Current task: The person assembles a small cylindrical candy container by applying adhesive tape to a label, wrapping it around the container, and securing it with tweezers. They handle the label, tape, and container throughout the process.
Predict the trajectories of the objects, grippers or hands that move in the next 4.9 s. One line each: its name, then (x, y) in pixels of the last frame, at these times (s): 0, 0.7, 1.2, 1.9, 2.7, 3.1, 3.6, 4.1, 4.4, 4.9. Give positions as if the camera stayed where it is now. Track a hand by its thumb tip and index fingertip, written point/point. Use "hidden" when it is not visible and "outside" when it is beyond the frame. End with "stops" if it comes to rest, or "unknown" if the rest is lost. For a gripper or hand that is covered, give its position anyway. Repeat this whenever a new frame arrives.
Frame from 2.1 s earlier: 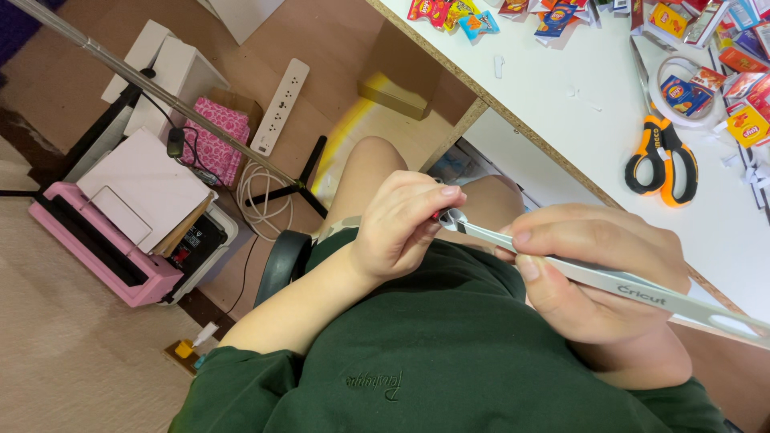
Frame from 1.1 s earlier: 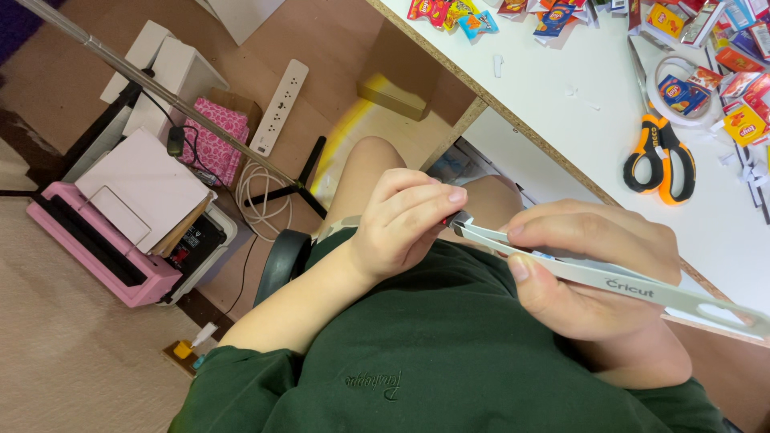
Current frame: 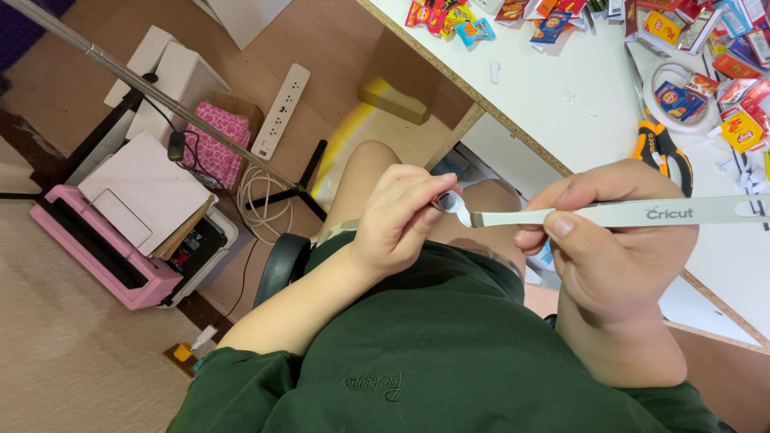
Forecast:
pale Cricut tweezers: (632, 214) (673, 121) (658, 120) (594, 122) (597, 114) stops
miniature dark Kopiko candy packet: (445, 202) (443, 173) (458, 168) (463, 188) (460, 181) (455, 188) (454, 185) (452, 195) stops
left hand: (436, 210)/(450, 179) (452, 191)/(459, 158) (460, 183)/(459, 160) (454, 197)/(472, 177) (450, 183)/(462, 177) (447, 189)/(458, 186) (452, 186)/(447, 167) (450, 185)/(450, 178) (449, 187)/(449, 192) (446, 192)/(468, 203)
right hand: (553, 213)/(564, 203) (629, 114)/(643, 109) (623, 129)/(630, 105) (602, 113)/(587, 104) (471, 183)/(473, 171) (463, 193)/(464, 178) (455, 190)/(462, 179) (458, 189)/(466, 185) (457, 191)/(460, 193) (473, 182)/(474, 192)

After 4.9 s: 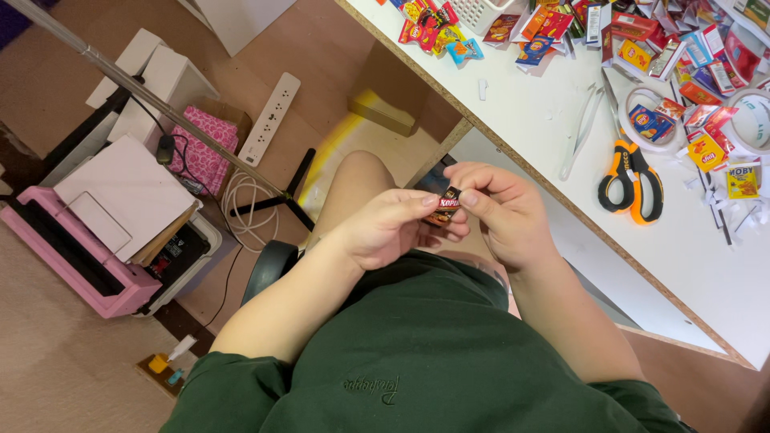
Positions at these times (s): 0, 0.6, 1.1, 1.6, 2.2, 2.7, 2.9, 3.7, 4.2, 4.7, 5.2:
left hand: (438, 199)/(459, 211) (438, 200)/(460, 218) (438, 200)/(448, 207) (436, 195)/(451, 203) (438, 216)/(433, 201) (426, 210)/(427, 211) (429, 212)/(429, 217) (431, 208)/(428, 206) (423, 184)/(427, 158) (434, 213)/(426, 223) (430, 216)/(423, 222)
right hand: (465, 191)/(465, 201) (456, 189)/(461, 209) (453, 198)/(452, 201) (455, 191)/(452, 187) (433, 215)/(435, 185) (442, 207)/(450, 194) (441, 208)/(447, 196) (445, 202)/(444, 181) (452, 216)/(467, 185) (441, 220)/(453, 189) (440, 221)/(447, 196)

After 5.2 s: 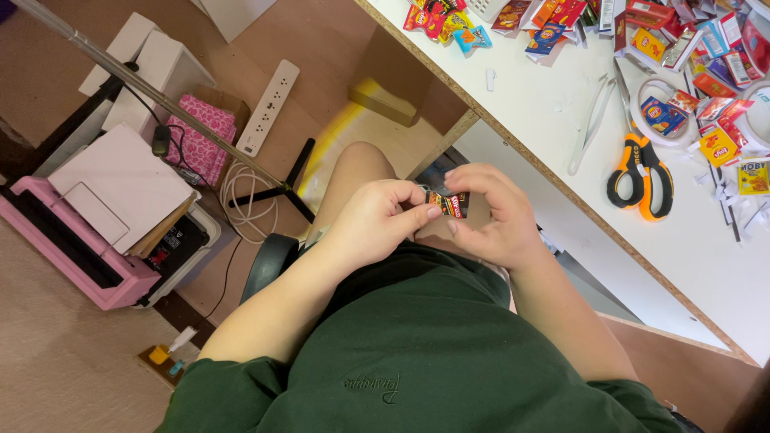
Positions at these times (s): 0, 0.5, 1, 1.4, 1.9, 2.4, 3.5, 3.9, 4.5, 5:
left hand: (433, 211)/(426, 218) (433, 206)/(428, 215) (441, 213)/(438, 208) (430, 198)/(430, 201) (434, 209)/(429, 214) (435, 213)/(434, 221) (425, 212)/(420, 219) (427, 198)/(426, 205) (424, 206)/(429, 191) (431, 220)/(430, 199)
right hand: (443, 217)/(451, 191) (442, 207)/(446, 194) (432, 211)/(431, 200) (431, 215)/(442, 170) (434, 217)/(436, 186) (437, 219)/(444, 199) (464, 197)/(454, 184) (454, 199)/(456, 212) (454, 207)/(446, 197) (429, 216)/(436, 207)

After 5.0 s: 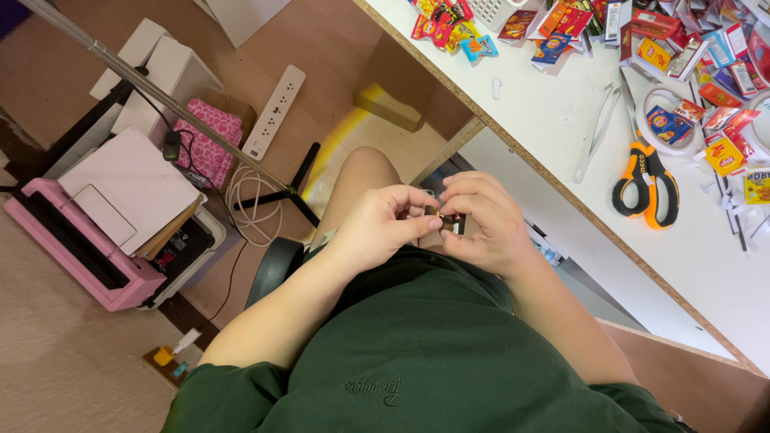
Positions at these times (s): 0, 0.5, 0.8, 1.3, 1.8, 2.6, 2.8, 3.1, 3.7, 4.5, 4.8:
miniature dark Kopiko candy packet: (448, 221) (444, 214) (444, 210) (442, 203) (442, 201) (442, 203) (441, 202) (448, 209) (446, 188) (446, 192) (449, 197)
left hand: (437, 225)/(437, 204) (430, 210)/(433, 211) (432, 207)/(432, 209) (424, 194)/(425, 207) (429, 188)/(425, 200) (434, 181)/(428, 200) (418, 174)/(426, 195) (431, 200)/(429, 214) (438, 204)/(434, 209) stops
right hand: (435, 221)/(443, 212) (435, 230)/(443, 197) (455, 210)/(456, 216) (455, 195)/(454, 209) (457, 195)/(456, 215) (454, 198)/(460, 220) (457, 196)/(463, 219) (459, 197)/(467, 216) (453, 203)/(454, 178) (452, 210)/(450, 189) (446, 212)/(450, 190)

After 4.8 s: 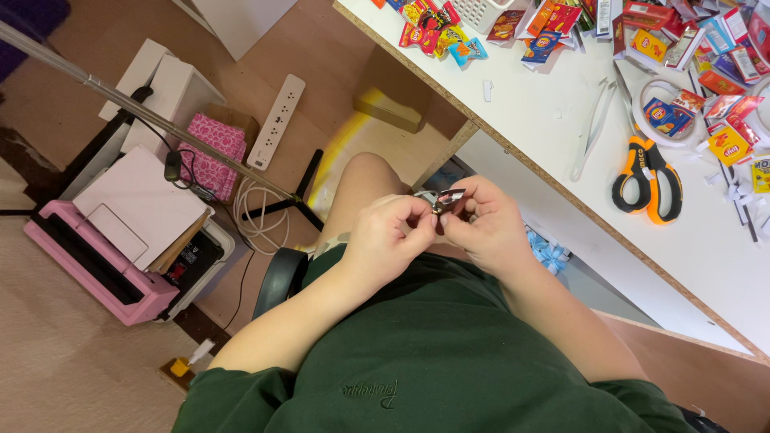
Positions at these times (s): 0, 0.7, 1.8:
miniature dark Kopiko candy packet: (444, 202) (444, 190) (442, 177)
left hand: (435, 214)/(429, 223) (434, 201)/(432, 209) (443, 199)/(433, 163)
right hand: (442, 216)/(446, 195) (438, 209)/(440, 217) (455, 167)/(456, 181)

